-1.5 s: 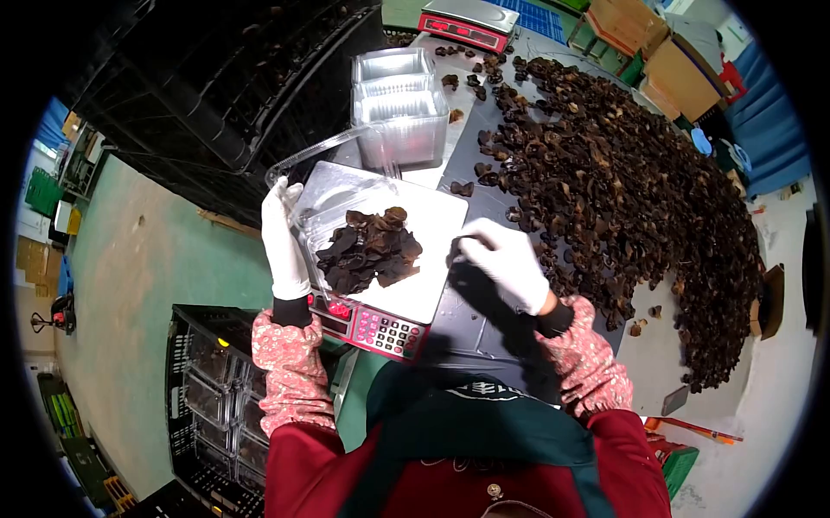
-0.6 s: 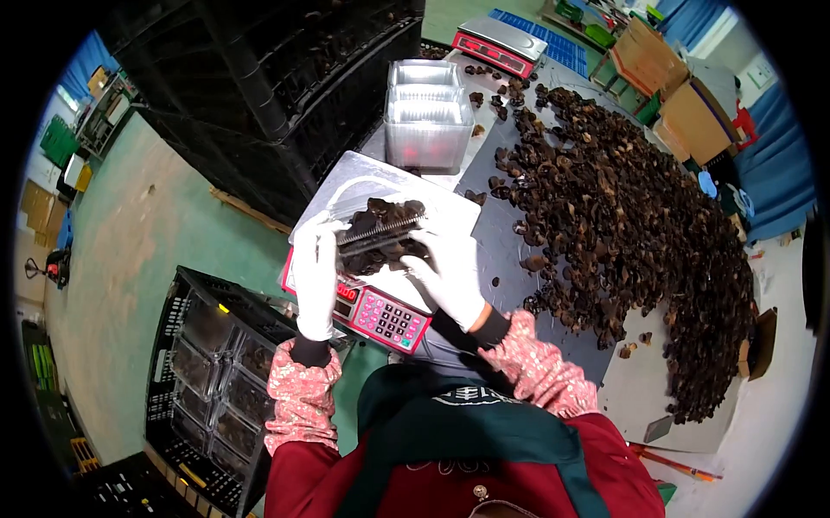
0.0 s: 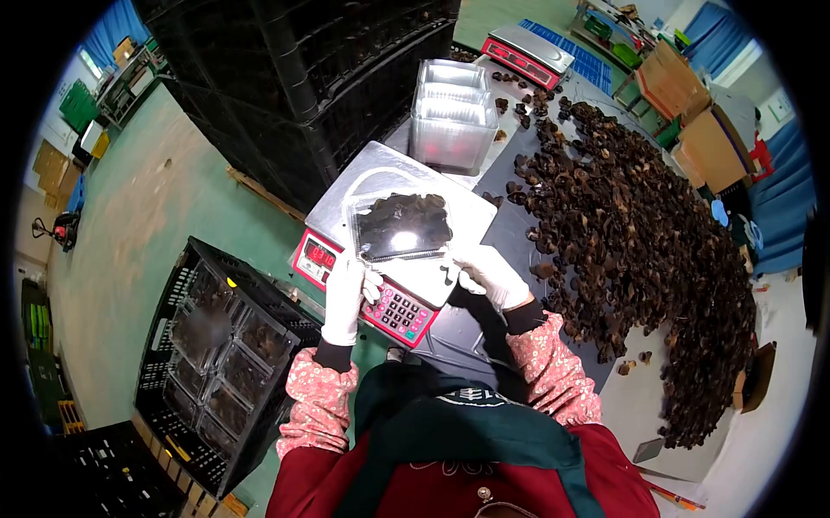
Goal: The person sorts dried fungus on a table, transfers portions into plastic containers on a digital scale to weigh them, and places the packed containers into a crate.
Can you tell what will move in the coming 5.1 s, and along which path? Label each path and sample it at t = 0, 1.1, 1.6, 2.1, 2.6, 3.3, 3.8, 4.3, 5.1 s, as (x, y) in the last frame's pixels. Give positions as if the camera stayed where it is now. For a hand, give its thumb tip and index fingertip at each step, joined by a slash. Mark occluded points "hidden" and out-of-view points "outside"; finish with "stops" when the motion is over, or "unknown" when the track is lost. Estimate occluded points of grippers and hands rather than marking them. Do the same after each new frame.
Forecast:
clear plastic clamshell container: (402, 228) (366, 272) (388, 249) (426, 225) (422, 223) (419, 226) (425, 223) (409, 230) (413, 234)
left hand: (358, 261)/(362, 245) (369, 304)/(359, 285) (379, 283)/(364, 264) (352, 308)/(355, 294) (427, 259)/(385, 209) (395, 255)/(364, 209) (416, 260)/(417, 245) (272, 314)/(265, 290) (342, 235)/(354, 226)
right hand: (457, 249)/(447, 264) (371, 237)/(387, 223) (400, 211)/(405, 202) (463, 244)/(477, 182) (435, 267)/(435, 197) (460, 194)/(445, 178) (473, 172)/(457, 169) (559, 230)/(545, 227) (495, 193)/(479, 194)

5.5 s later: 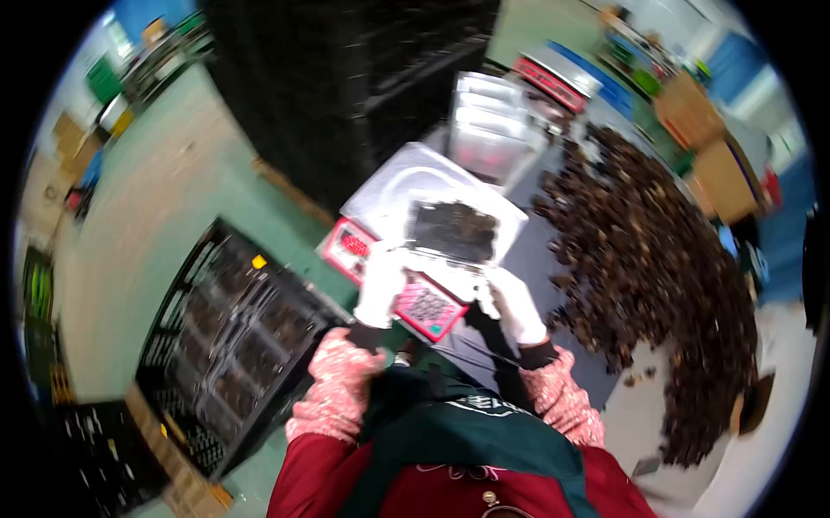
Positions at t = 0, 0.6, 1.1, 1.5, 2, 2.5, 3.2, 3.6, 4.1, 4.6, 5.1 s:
clear plastic clamshell container: (451, 232) (191, 373) (181, 347) hidden hidden hidden hidden hidden hidden hidden hidden
clear plastic clamshell container: hidden hidden hidden hidden (500, 132) (517, 127) (450, 233) stops
left hand: (402, 250)/(404, 238) (201, 398)/(209, 396) (157, 337)/(150, 341) (459, 296)/(477, 253) (488, 132)/(489, 130) (483, 136)/(482, 128) (564, 326)/(570, 301) (545, 318)/(546, 305) (553, 294)/(547, 291) (560, 280)/(560, 280) (551, 304)/(563, 298)
right hand: (492, 273)/(484, 287) (275, 419)/(259, 392) (340, 332)/(332, 334) (473, 282)/(455, 269) (593, 430)/(591, 420) (598, 400)/(597, 390) (603, 322)/(617, 308) (588, 371)/(596, 357) (585, 299)/(585, 301) (626, 364)/(625, 363) (619, 383)/(635, 374)

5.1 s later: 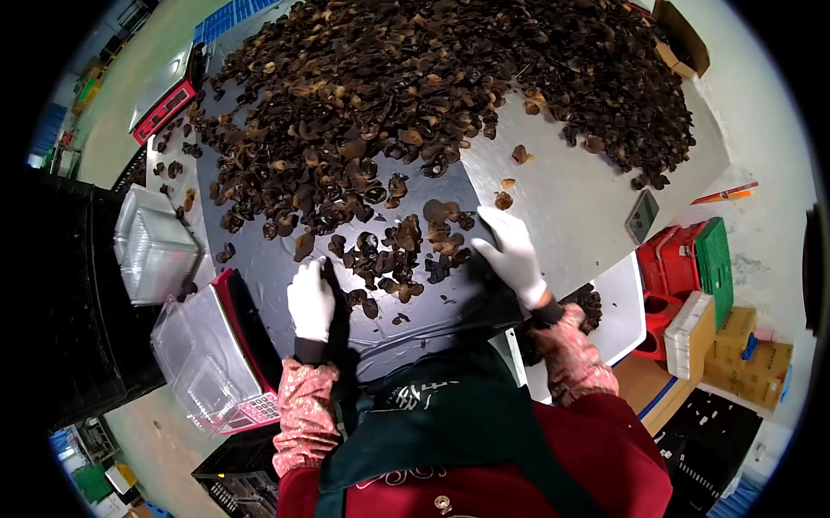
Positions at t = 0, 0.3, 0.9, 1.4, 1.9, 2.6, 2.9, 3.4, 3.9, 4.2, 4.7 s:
clear plastic clamshell container: (204, 376) (204, 376) (204, 376) (204, 376) (204, 376) (204, 376) (204, 376) (204, 376) (201, 399) (202, 390) (206, 385)
handful of brown dried fungus: hidden hidden (330, 298) (346, 312) (314, 311) (346, 289) (343, 288) (205, 370) (213, 396) (213, 396) hidden
handful of dark dried fungus: hidden hidden hidden hidden hidden (399, 259) (399, 259) (389, 266) (271, 289) (174, 391) (198, 389)
left hand: (320, 280)/(321, 262) (370, 276)/(367, 245) (320, 302)/(314, 299) (336, 308)/(358, 304) (313, 319)/(303, 310) (364, 324)/(349, 285) (342, 309)/(340, 283) (207, 373)/(182, 347) (206, 418)/(170, 399) (222, 418)/(175, 402) (203, 417)/(174, 410)
right hand: (478, 242)/(483, 211) (403, 262)/(393, 237) (459, 281)/(461, 245) (363, 309)/(352, 297) (430, 303)/(444, 266) (442, 255)/(440, 247) (452, 304)/(457, 258) (402, 286)/(382, 266) (262, 305)/(257, 292) (177, 406)/(171, 393) (264, 358)/(242, 324)

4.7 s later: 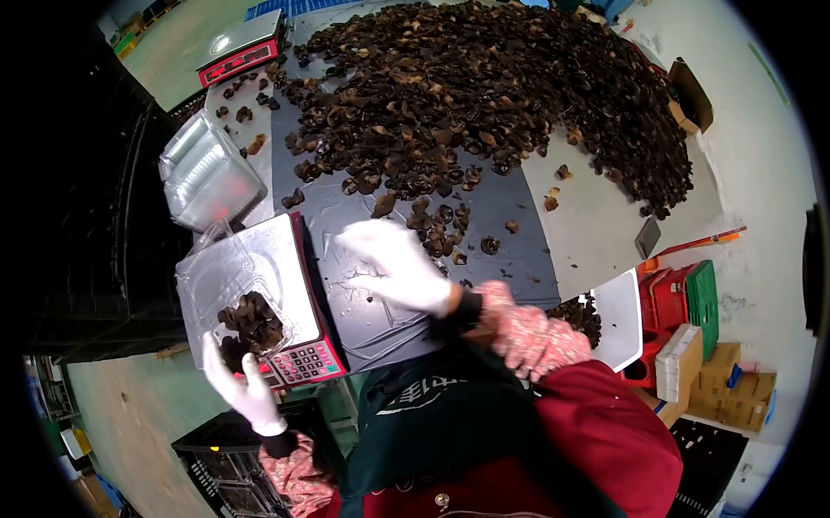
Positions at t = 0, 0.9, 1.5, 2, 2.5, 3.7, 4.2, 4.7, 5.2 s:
small bunch of dried fungus: (434, 231) (427, 258) (444, 266) (427, 261) (198, 375) hidden hidden hidden hidden
left hand: (247, 350)/(209, 336) (409, 271)/(402, 267) (438, 275)/(436, 265) (404, 266)/(406, 260) (196, 362)/(193, 351) (244, 342)/(212, 316) (384, 272)/(375, 251) (482, 233)/(482, 216) (496, 213)/(491, 207)
right hand: (356, 284)/(346, 242) (444, 227)/(446, 218) (492, 246)/(481, 224) (490, 229)/(487, 213) (476, 215)/(467, 211) (277, 321)/(261, 299) (436, 259)/(439, 242) (597, 310)/(598, 307) (557, 197)/(553, 191)

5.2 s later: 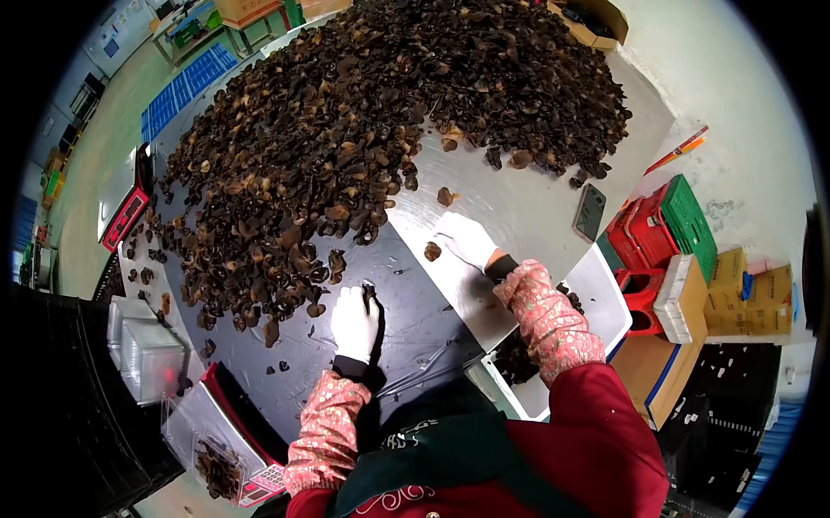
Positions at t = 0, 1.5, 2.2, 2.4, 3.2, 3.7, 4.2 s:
light brown dried fungus pieces: (441, 227) (411, 253) (352, 283) (349, 280) hidden hidden hidden
left hand: (369, 298)/(361, 295) (341, 268)/(335, 264) (248, 342)/(258, 346) (275, 317)/(258, 311) (284, 369)/(281, 363) (248, 465)/(253, 459) (209, 479)/(192, 470)
right hand: (441, 237)/(435, 232) (402, 256)/(399, 256) (348, 265)/(335, 272) (347, 264)/(334, 263) (315, 336)/(300, 331) (321, 329)/(311, 322) (302, 339)/(288, 332)

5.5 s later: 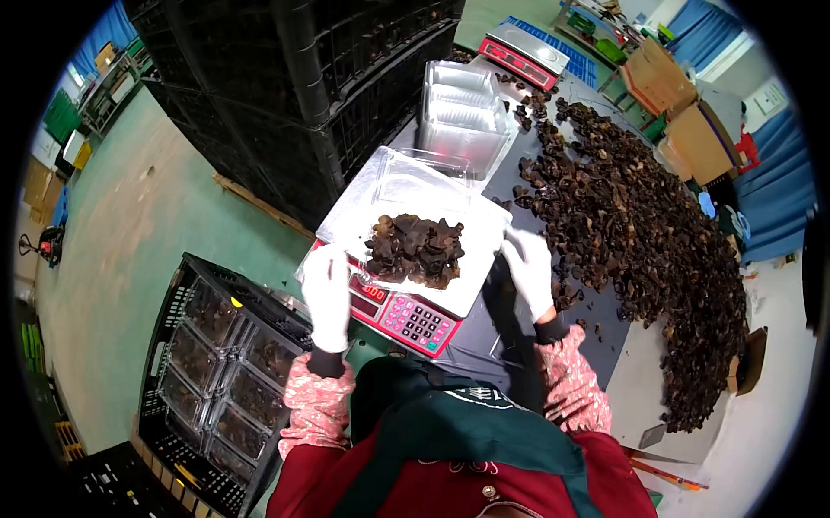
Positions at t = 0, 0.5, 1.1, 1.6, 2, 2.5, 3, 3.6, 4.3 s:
clear plastic clamshell container: (415, 246) (425, 248) (428, 251) (213, 385) (177, 443) hidden hidden hidden hidden
clear plastic clamshell container: hidden hidden hidden hidden hidden hidden (479, 122) (475, 45) (471, 247)
left hand: (348, 259)/(349, 249) (373, 264)/(376, 252) (379, 285)/(381, 266) (228, 432)/(228, 417) (172, 457)/(168, 456) (174, 230)/(182, 212) (463, 126)/(459, 124) (437, 52)/(433, 54) (468, 302)/(474, 294)
right hand: (499, 234)/(507, 218) (487, 215)/(473, 210) (484, 281)/(467, 289) (306, 461)/(284, 442) (342, 396)/(333, 393) (423, 369)/(415, 358) (530, 395)/(527, 386) (597, 341)/(603, 332) (592, 437)/(597, 430)

